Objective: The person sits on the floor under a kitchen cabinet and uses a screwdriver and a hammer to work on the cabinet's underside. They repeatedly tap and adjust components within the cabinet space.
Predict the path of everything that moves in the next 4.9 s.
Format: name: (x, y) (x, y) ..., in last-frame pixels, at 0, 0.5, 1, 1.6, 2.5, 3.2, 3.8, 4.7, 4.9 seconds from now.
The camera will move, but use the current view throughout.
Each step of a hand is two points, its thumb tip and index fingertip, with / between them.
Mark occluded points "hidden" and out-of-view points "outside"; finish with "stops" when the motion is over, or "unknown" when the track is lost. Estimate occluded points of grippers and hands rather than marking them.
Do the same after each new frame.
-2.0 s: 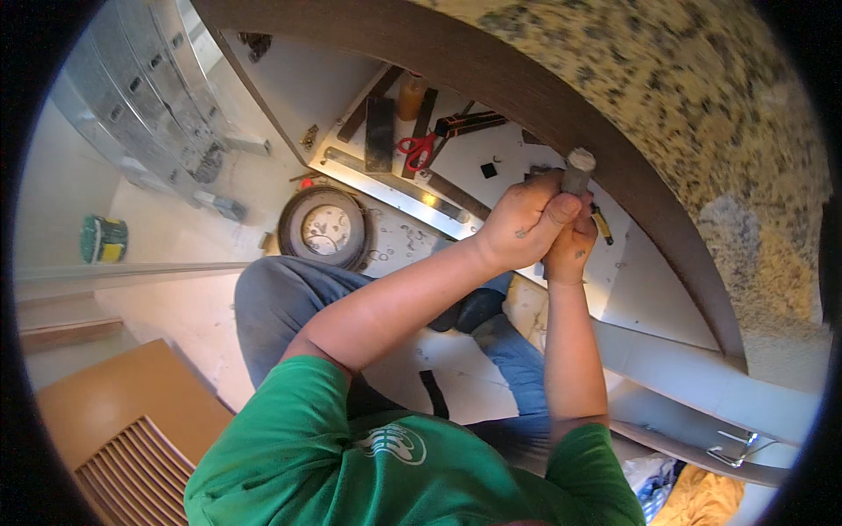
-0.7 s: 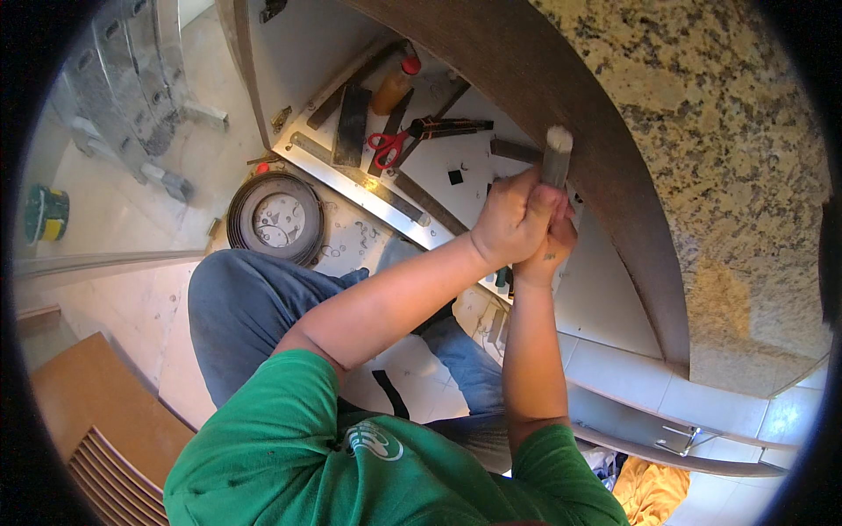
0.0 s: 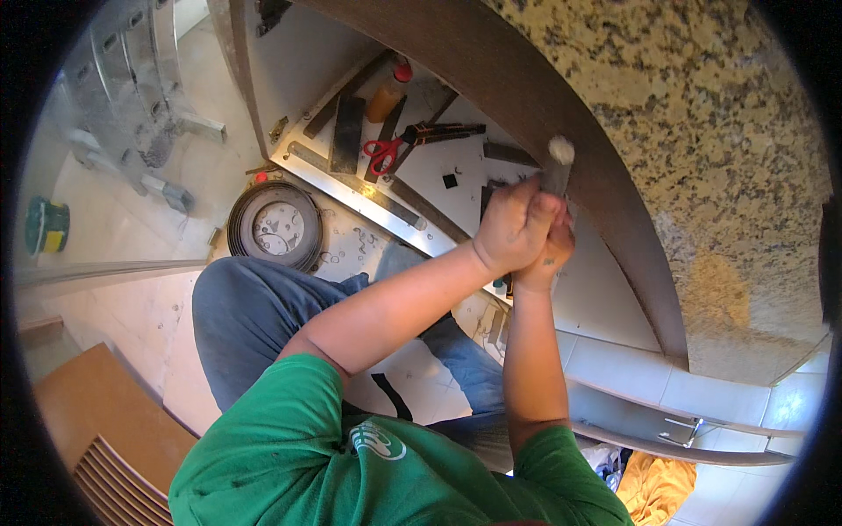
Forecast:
metal file with black handle: (554, 183) (557, 186) (540, 170) (536, 162) (517, 118) (498, 116) (515, 343) (497, 378) (494, 374)
left hand: (562, 207)/(549, 211) (561, 204)/(553, 213) (548, 181)/(543, 196) (532, 171)/(534, 191) (512, 143)/(518, 169) (506, 141)/(515, 166) (514, 155)/(450, 67) (536, 240)/(548, 182) (540, 212)/(555, 151)
right hand: (536, 209)/(532, 205) (536, 207)/(533, 205) (518, 198)/(523, 186) (517, 188)/(516, 185) (502, 171)/(508, 162) (495, 173)/(496, 164) (518, 361)/(507, 383) (494, 381)/(486, 389) (491, 378)/(483, 386)

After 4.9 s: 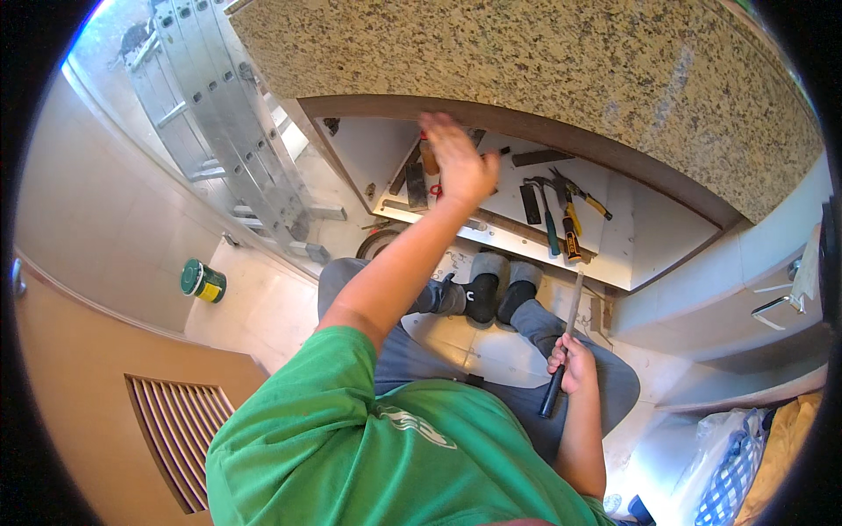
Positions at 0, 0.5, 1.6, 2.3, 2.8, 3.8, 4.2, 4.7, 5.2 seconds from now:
metal file with black handle: (570, 329) (566, 332) (568, 334) (554, 319) (531, 335) (523, 283) (501, 265) (476, 193) (443, 162)
left hand: (493, 155)/(457, 116) (367, 114)/(386, 109) (508, 241)/(497, 246) (454, 305)/(449, 306) (317, 273)/(336, 280) (487, 229)/(500, 236) (498, 229)/(504, 231) (450, 233)/(450, 224) (435, 179)/(434, 174)
right hand: (568, 333)/(562, 343) (565, 332)/(559, 343) (565, 335)/(559, 346) (541, 332)/(538, 335) (516, 351)/(520, 351) (527, 315)/(530, 313) (496, 288)/(499, 287) (450, 193)/(454, 198) (443, 154)/(442, 166)

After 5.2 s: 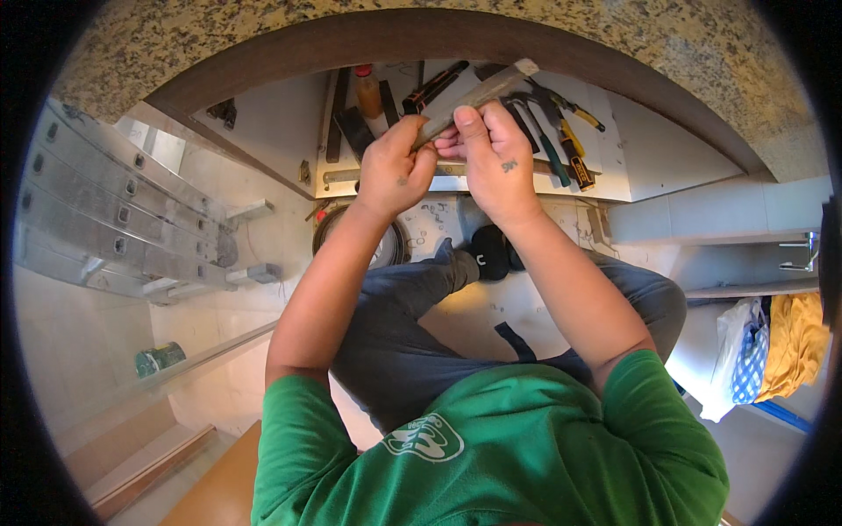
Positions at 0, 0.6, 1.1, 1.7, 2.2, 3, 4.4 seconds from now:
metal file with black handle: (447, 116) (432, 81) (420, 77) (423, 83) (435, 79) (462, 79) (542, 83)
left hand: (434, 142)/(425, 134) (420, 105)/(398, 106) (424, 88)/(404, 80) (433, 91)/(408, 84) (446, 88)/(424, 80) (476, 92)/(450, 87) (543, 99)/(509, 95)
right hand: (462, 108)/(455, 126) (415, 88)/(423, 99) (431, 81)/(422, 88) (433, 81)/(424, 98) (454, 75)/(436, 92) (488, 75)/(465, 94) (572, 85)/(544, 95)

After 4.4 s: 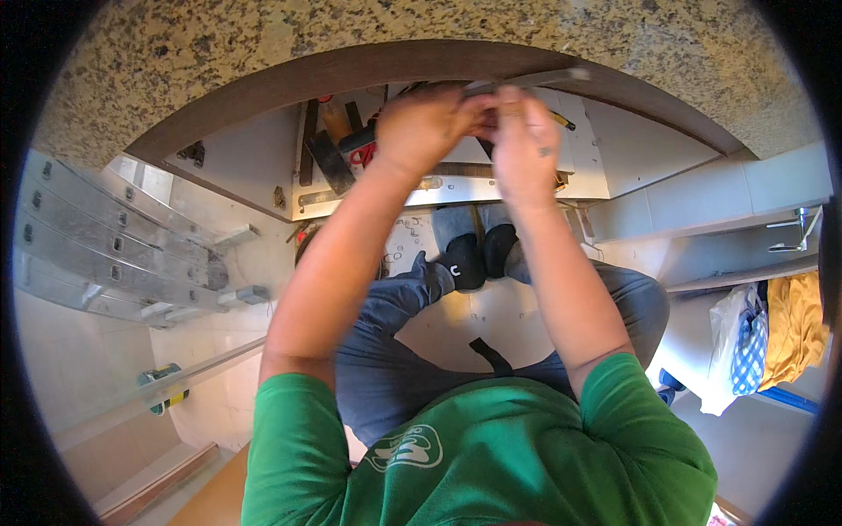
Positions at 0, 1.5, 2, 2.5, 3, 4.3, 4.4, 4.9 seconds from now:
metal file with black handle: (479, 91) (473, 99) (581, 254) (572, 300) (565, 296) (559, 292) (558, 293) (539, 320)
left hand: (482, 106)/(452, 107) (477, 116)/(451, 115) (464, 99)/(477, 112) (465, 66)/(478, 79) (274, 108)/(299, 90) (369, 77)/(414, 47) (479, 88)/(508, 86) (476, 254)/(460, 224)
right hand: (505, 88)/(479, 102) (504, 99)/(477, 112) (619, 210)/(601, 218) (605, 257)/(592, 268) (593, 257)/(581, 264) (581, 256)/(571, 262) (580, 256)/(570, 262) (538, 285)/(533, 292)

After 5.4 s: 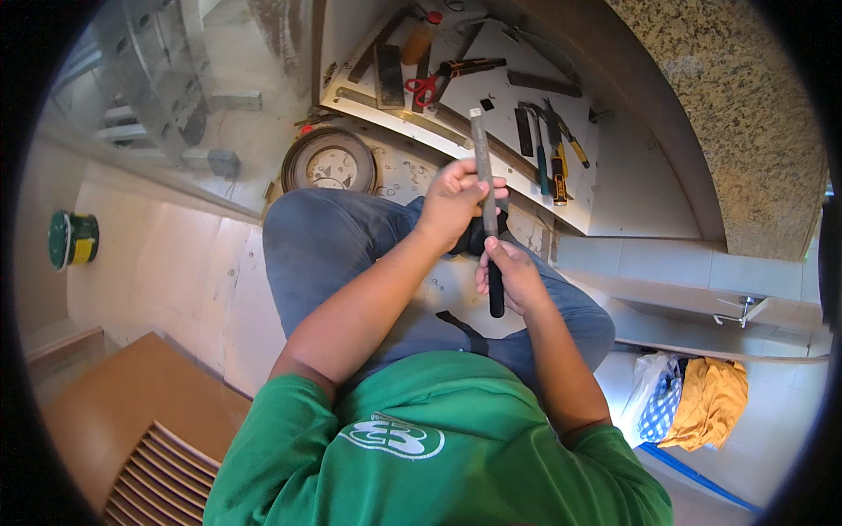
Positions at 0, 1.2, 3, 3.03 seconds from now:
metal file with black handle: (489, 214) (477, 137) (487, 37) (484, 35)
left hand: (487, 183)/(488, 167) (471, 146)/(456, 162) (489, 46)/(469, 47) (489, 41)/(468, 43)
right hand: (491, 237)/(487, 258) (493, 147)/(485, 140) (497, 36)/(485, 45) (495, 33)/(483, 42)

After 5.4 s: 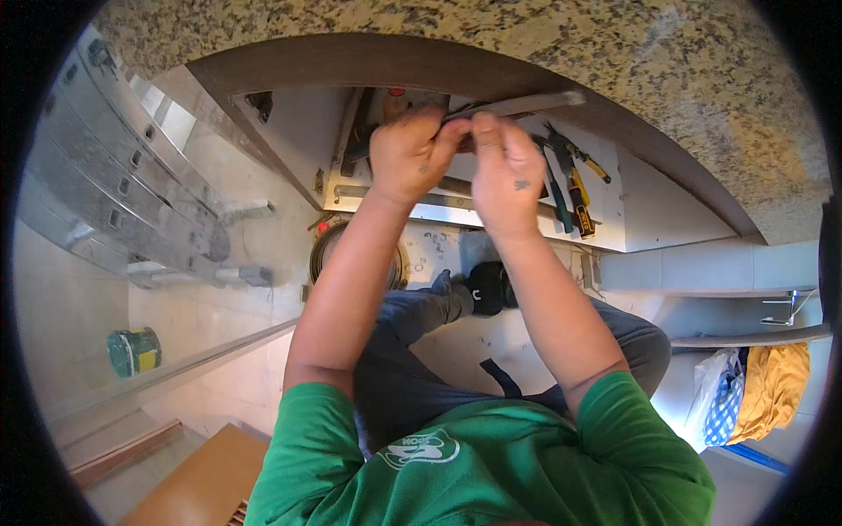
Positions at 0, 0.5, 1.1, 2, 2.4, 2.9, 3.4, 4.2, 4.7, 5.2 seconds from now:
metal file with black handle: (463, 114) (464, 114) (530, 117) (563, 130) (583, 137) (507, 126) (518, 126) (512, 124) (588, 234) (586, 335)
left hand: (466, 125)/(439, 134) (474, 123)/(446, 134) (525, 128)/(499, 125) (554, 139)/(530, 138) (572, 143)/(547, 143) (500, 132)/(476, 142) (517, 138)/(490, 147) (512, 135)/(484, 142) (588, 239)/(578, 237) (530, 97)/(440, 64)
right hand: (480, 119)/(458, 129) (475, 118)/(455, 132) (549, 124)/(520, 130) (583, 137)/(554, 141) (600, 145)/(576, 145) (515, 131)/(495, 143) (534, 133)/(510, 142) (527, 133)/(504, 142) (609, 232)/(589, 223) (617, 293)/(602, 303)

